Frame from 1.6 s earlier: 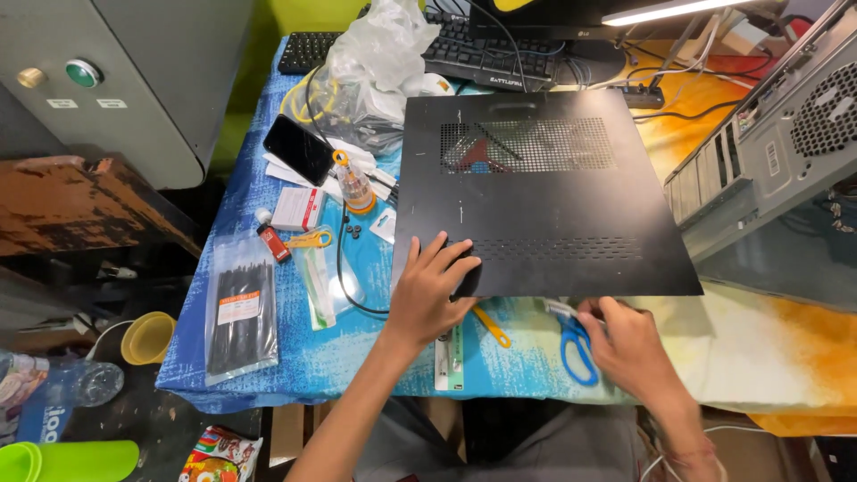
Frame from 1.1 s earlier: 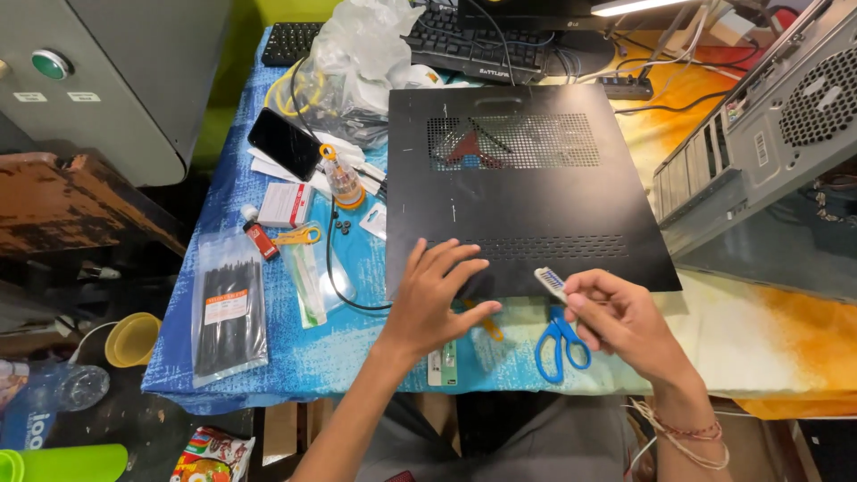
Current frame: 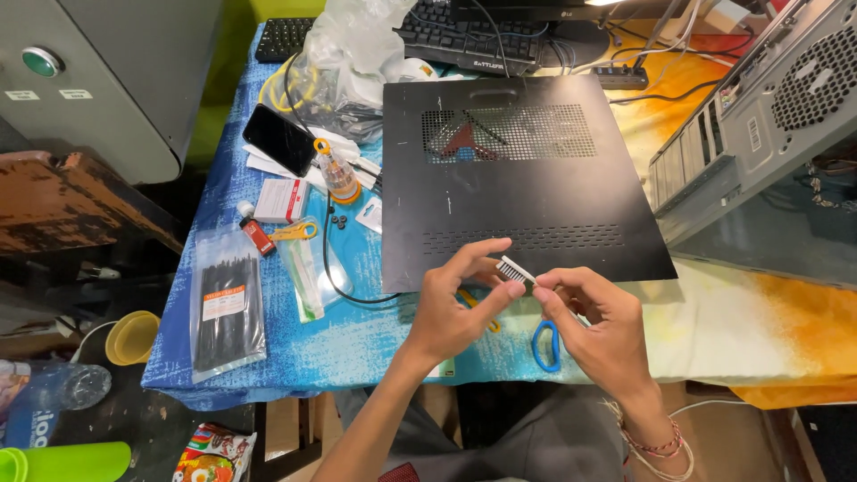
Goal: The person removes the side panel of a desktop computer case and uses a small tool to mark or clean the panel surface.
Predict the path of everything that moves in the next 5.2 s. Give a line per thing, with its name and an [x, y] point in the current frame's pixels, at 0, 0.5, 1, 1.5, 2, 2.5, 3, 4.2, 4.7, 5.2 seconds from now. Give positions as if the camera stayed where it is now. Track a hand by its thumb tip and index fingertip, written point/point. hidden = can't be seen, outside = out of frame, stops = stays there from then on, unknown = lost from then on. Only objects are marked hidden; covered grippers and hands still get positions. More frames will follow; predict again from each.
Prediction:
white toothbrush: [544, 291] [546, 295] [538, 297] [538, 292] [538, 292] [538, 291] [535, 296] [530, 298] [521, 306] [535, 292]
left hand: [519, 288]/[511, 244] [529, 293]/[516, 260] [498, 263]/[512, 260] [523, 306]/[487, 243] [509, 295]/[486, 248] [511, 291]/[481, 246] [499, 285]/[497, 273] [502, 291]/[504, 297] [495, 294]/[500, 298] [486, 293]/[493, 294]
right hand: [539, 293]/[538, 286] [540, 296]/[536, 287] [533, 297]/[525, 283] [531, 293]/[530, 281] [531, 292]/[530, 280] [533, 290]/[533, 281] [536, 292]/[532, 284] [528, 295]/[522, 285] [522, 295]/[513, 288] [537, 281]/[529, 273]

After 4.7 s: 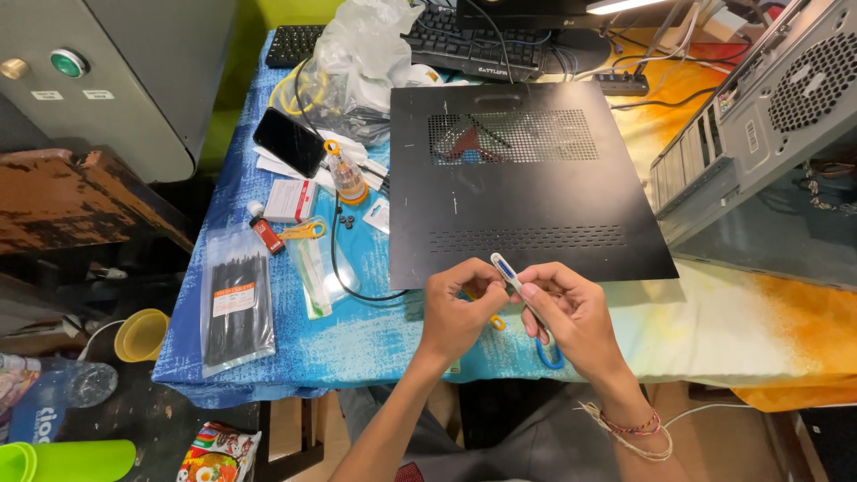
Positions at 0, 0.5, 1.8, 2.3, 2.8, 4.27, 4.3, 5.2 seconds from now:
black computer case side panel: [522, 181] [522, 181] [522, 181] [522, 181] [519, 178] [517, 158] stops
white toothbrush: [526, 297] [540, 284] [520, 287] [527, 288] [514, 279] [486, 247] [481, 252] [538, 241]
left hand: [500, 287]/[505, 291] [491, 287]/[498, 288] [488, 291]/[490, 291] [476, 279]/[480, 281] [406, 235]/[413, 240] [409, 253]/[417, 261] stops
right hand: [526, 289]/[517, 282] [541, 275]/[533, 268] [518, 283]/[512, 274] [528, 280]/[521, 275] [514, 285]/[501, 271] [491, 253]/[470, 245] [488, 257]/[466, 249] [548, 246]/[530, 238]

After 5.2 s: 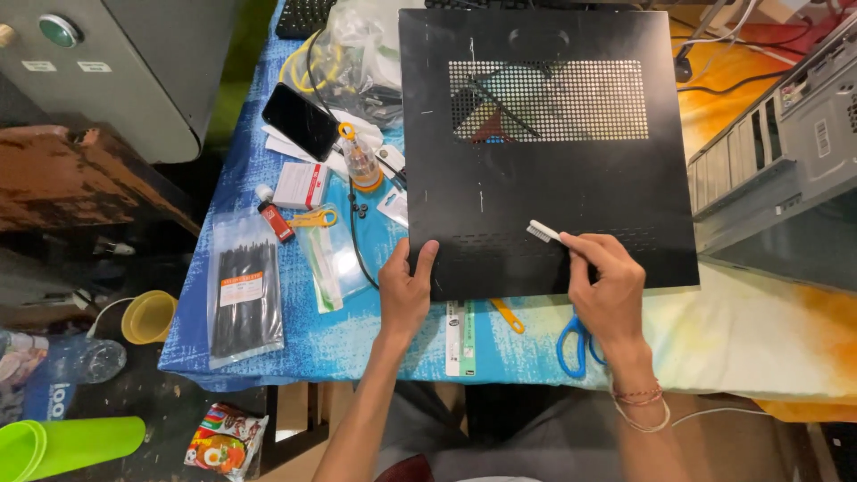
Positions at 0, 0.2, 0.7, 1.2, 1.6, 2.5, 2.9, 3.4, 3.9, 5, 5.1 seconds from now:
black computer case side panel: [545, 153] [546, 151] [552, 169] [552, 175] [542, 175] stops
white toothbrush: [568, 244] [507, 253] [550, 266] [543, 266] [585, 260] [551, 278] [536, 280] [477, 302] [445, 317] [565, 280] [633, 266]
left hand: [424, 247]/[431, 259] [425, 244]/[431, 260] [426, 238]/[428, 262] [435, 234]/[427, 237] [514, 259]/[503, 230] [499, 243]/[507, 258] [511, 286]/[489, 268] [428, 270]/[421, 307] [370, 287]/[397, 314] [554, 199]/[551, 182] [558, 216]/[552, 200]
right hand: [578, 250]/[559, 240] [516, 263]/[495, 251] [556, 274]/[532, 264] [551, 272]/[528, 263] [598, 261]/[580, 247] [558, 283]/[543, 268] [539, 284]/[526, 269] [487, 305]/[472, 292] [453, 317]/[437, 305] [566, 288]/[550, 264] [641, 283]/[630, 257]

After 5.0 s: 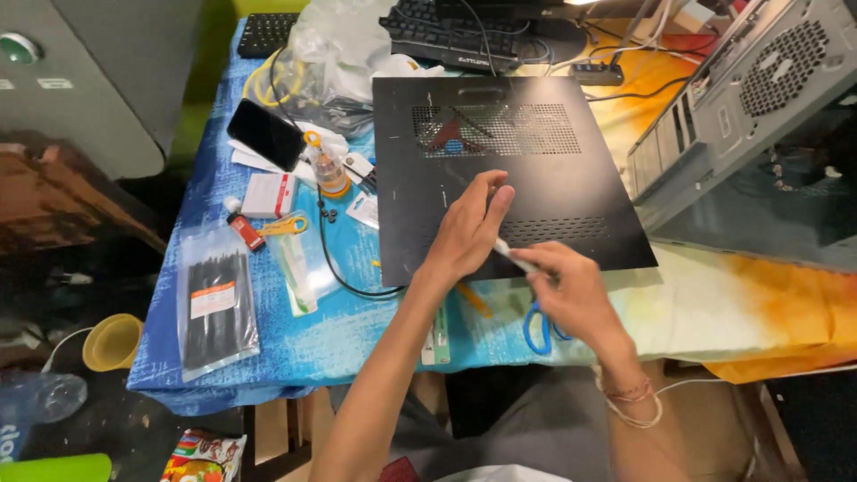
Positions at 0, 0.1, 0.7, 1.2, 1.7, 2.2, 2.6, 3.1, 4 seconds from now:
white toothbrush: [528, 266] [587, 249] [601, 264] [550, 195] [480, 170] [447, 131] [446, 127] [572, 140] [578, 161]
left hand: [509, 189]/[506, 177] [515, 206]/[510, 194] [543, 252]/[527, 211] [504, 204]/[495, 165] [431, 184]/[424, 120] [429, 181]/[413, 103] [408, 145]/[410, 88] [497, 162]/[507, 114] [514, 174]/[528, 130]
right hand: [529, 273]/[512, 253] [595, 264]/[584, 241] [608, 280]/[593, 253] [557, 209]/[546, 187] [489, 183]/[480, 162] [455, 137]/[441, 125] [454, 133]/[441, 123] [579, 149]/[574, 141] [578, 171]/[580, 163]

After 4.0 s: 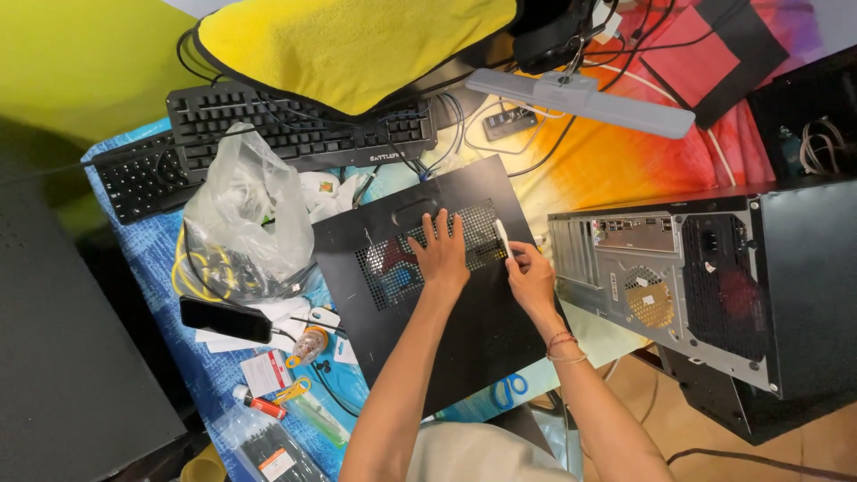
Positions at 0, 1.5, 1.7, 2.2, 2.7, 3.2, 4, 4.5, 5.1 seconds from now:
white toothbrush: [506, 246] [526, 296] [528, 302] [539, 312] [535, 324] [540, 324] [523, 322] [497, 321] [479, 320]
left hand: [456, 273]/[456, 220] [528, 284]/[514, 288] [516, 260]/[514, 275] [528, 279]/[532, 246] [517, 277]/[525, 251] [519, 277]/[543, 287] [490, 270]/[508, 265] [467, 295]/[470, 291] [432, 289]/[445, 290]
right hand: [508, 262]/[508, 246] [525, 300]/[522, 279] [526, 305]/[525, 282] [544, 317]/[535, 299] [540, 329]/[531, 311] [546, 331]/[537, 315] [529, 328]/[521, 312] [499, 326]/[494, 310] [483, 330]/[476, 312]

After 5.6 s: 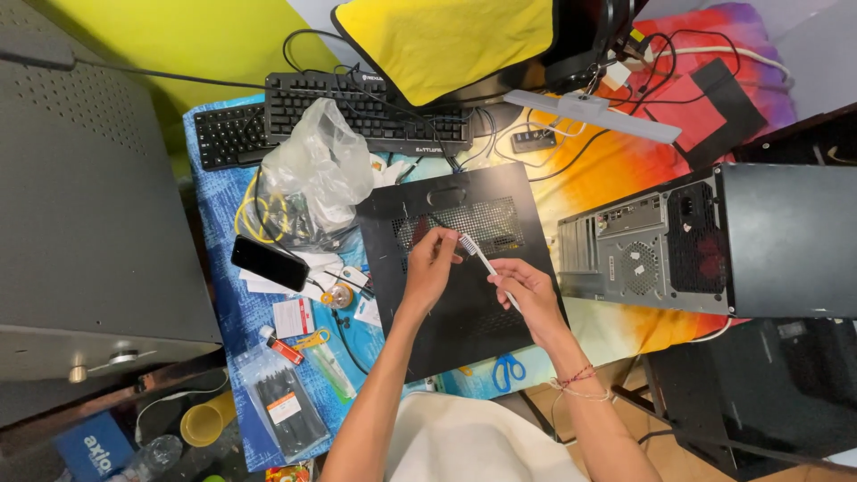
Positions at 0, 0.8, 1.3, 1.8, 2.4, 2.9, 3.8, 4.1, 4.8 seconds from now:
white toothbrush: [491, 272] [487, 279] [479, 278] [440, 282] [423, 256] [427, 242] [506, 257] [521, 275] [512, 244]
left hand: [451, 233]/[462, 240] [464, 255]/[455, 250] [463, 261]/[448, 242] [418, 264]/[413, 248] [398, 283]/[395, 278] [405, 270]/[398, 267] [463, 246]/[447, 235] [500, 261]/[493, 239] [482, 272]/[490, 215]
right hand: [497, 279]/[488, 266] [491, 292]/[487, 276] [485, 287]/[478, 275] [451, 308]/[448, 295] [426, 278]/[428, 269] [431, 260]/[431, 255] [508, 273]/[502, 273] [526, 292]/[520, 291] [515, 259]/[509, 258]

